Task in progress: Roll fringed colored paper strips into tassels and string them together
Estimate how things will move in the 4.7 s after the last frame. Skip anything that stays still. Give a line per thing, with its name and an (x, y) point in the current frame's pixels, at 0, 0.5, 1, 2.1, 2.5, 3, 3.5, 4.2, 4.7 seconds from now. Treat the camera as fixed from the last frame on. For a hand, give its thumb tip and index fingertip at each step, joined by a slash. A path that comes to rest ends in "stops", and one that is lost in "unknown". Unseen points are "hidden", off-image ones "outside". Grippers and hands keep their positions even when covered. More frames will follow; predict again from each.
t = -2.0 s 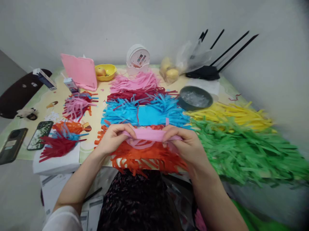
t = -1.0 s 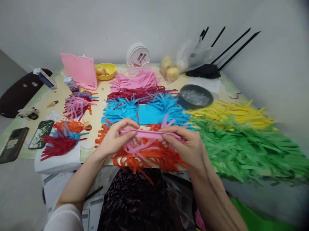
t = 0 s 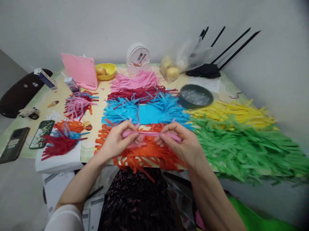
pink fringed paper strip: (149, 133) (149, 133) (147, 140) (145, 115) (128, 112) (131, 116) (131, 118) (133, 120) (135, 123)
left hand: (140, 134)/(137, 136) (138, 134)/(142, 136) (143, 143)/(146, 143) (142, 112)/(144, 110) (118, 98)/(120, 99) (129, 104)/(130, 104) (129, 103)/(130, 104) (132, 106)/(133, 106) (137, 109)/(138, 109)
right hand: (159, 134)/(159, 135) (159, 134)/(157, 135) (160, 145)/(150, 150) (141, 114)/(141, 112) (185, 91)/(186, 90) (193, 91)/(191, 92) (192, 101)/(200, 107) (190, 95)/(189, 96) (170, 96)/(170, 100)

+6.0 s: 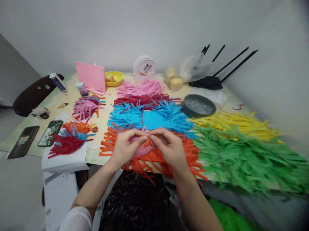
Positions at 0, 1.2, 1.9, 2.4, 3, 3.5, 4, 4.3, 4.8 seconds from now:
pink fringed paper strip: (143, 145) (142, 151) (84, 150) (58, 151) hidden hidden hidden hidden hidden
left hand: (147, 137)/(148, 139) (150, 141)/(148, 137) (81, 142)/(83, 140) (84, 144)/(85, 141) (198, 133)/(199, 130) (236, 140)/(232, 139) (233, 141)/(231, 140) (233, 141)/(230, 140) (250, 134)/(244, 130)
right hand: (150, 137)/(148, 137) (149, 136)/(148, 138) (140, 147)/(139, 144) (149, 147)/(147, 144) (276, 135)/(268, 130) (267, 139)/(255, 135) (251, 132)/(246, 132) (253, 130)/(249, 132) (263, 120)/(259, 121)

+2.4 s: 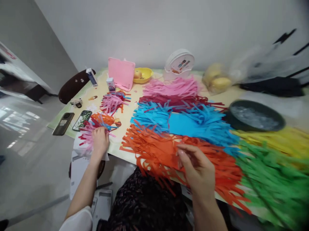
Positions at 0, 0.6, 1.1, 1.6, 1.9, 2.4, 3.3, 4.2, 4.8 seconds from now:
pink fringed paper strip: (90, 136) hidden hidden hidden hidden hidden hidden (97, 137) (97, 137)
yellow fringed paper strip: hidden hidden hidden hidden hidden outside outside outside (295, 69)
left hand: (108, 134)/(109, 131) (259, 151)/(259, 148) outside outside outside/(307, 172) outside outside outside (257, 49)/(261, 47)
right hand: (178, 152)/(176, 148) outside outside outside outside outside outside (303, 152)/outside outside

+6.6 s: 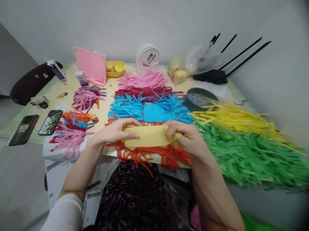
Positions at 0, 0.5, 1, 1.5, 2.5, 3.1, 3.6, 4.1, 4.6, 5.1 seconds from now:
left hand: (139, 138)/(140, 131) (140, 133)/(136, 137) (141, 135)/(129, 140) (141, 136)/(133, 141) (128, 137)/(135, 139) (139, 134)/(138, 129) (138, 133)/(140, 131) (137, 133)/(133, 137) (140, 133)/(139, 133) (138, 133)/(140, 135)
right hand: (168, 133)/(169, 143) (163, 133)/(160, 125) (156, 137)/(164, 141) (158, 139)/(168, 142) (171, 136)/(165, 142) (163, 135)/(163, 128) (165, 135)/(163, 133) (164, 135)/(161, 137) (160, 134)/(162, 135) (161, 135)/(159, 136)

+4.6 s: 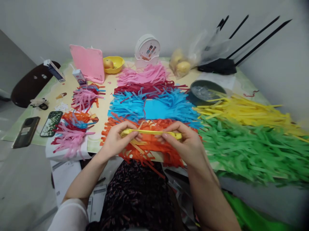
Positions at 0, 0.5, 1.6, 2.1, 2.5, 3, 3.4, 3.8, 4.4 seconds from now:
yellow fringed paper strip: (150, 132) (149, 131) (144, 136) (147, 126) (145, 108) (131, 102) (128, 110) (130, 117) (135, 125)
left hand: (139, 133)/(139, 133) (137, 133)/(140, 135) (136, 137)/(144, 138) (142, 117)/(148, 115) (136, 97)/(138, 98) (125, 93)/(126, 94) (134, 99)/(134, 101) (139, 115)/(141, 115) (141, 121)/(143, 122)
right hand: (161, 133)/(163, 134) (162, 134)/(160, 136) (145, 139)/(142, 144) (143, 118)/(143, 120) (160, 95)/(157, 95) (189, 83)/(195, 90) (186, 81)/(185, 84) (143, 113)/(144, 113) (144, 118)/(144, 123)

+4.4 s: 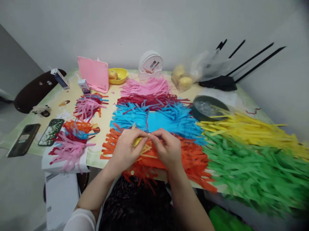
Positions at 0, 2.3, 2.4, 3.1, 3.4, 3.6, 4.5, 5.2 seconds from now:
yellow fringed paper strip: (141, 144) (102, 111) (102, 111) hidden hidden hidden hidden hidden
yellow fringed paper strip: hidden hidden hidden hidden hidden (266, 125) (267, 126) (274, 125)
left hand: (147, 138)/(149, 139) (124, 90)/(117, 93) (124, 90)/(117, 93) (253, 128)/(246, 129) (255, 125)/(249, 127) (265, 127)/(257, 127) (263, 127)/(255, 126) (272, 133)/(262, 128)
right hand: (150, 135)/(149, 140) (295, 141)/(281, 140) outside/(299, 140) (256, 135)/(258, 131) (259, 134)/(260, 130) (262, 133)/(263, 129) (261, 134)/(261, 130) (271, 133)/(272, 133)

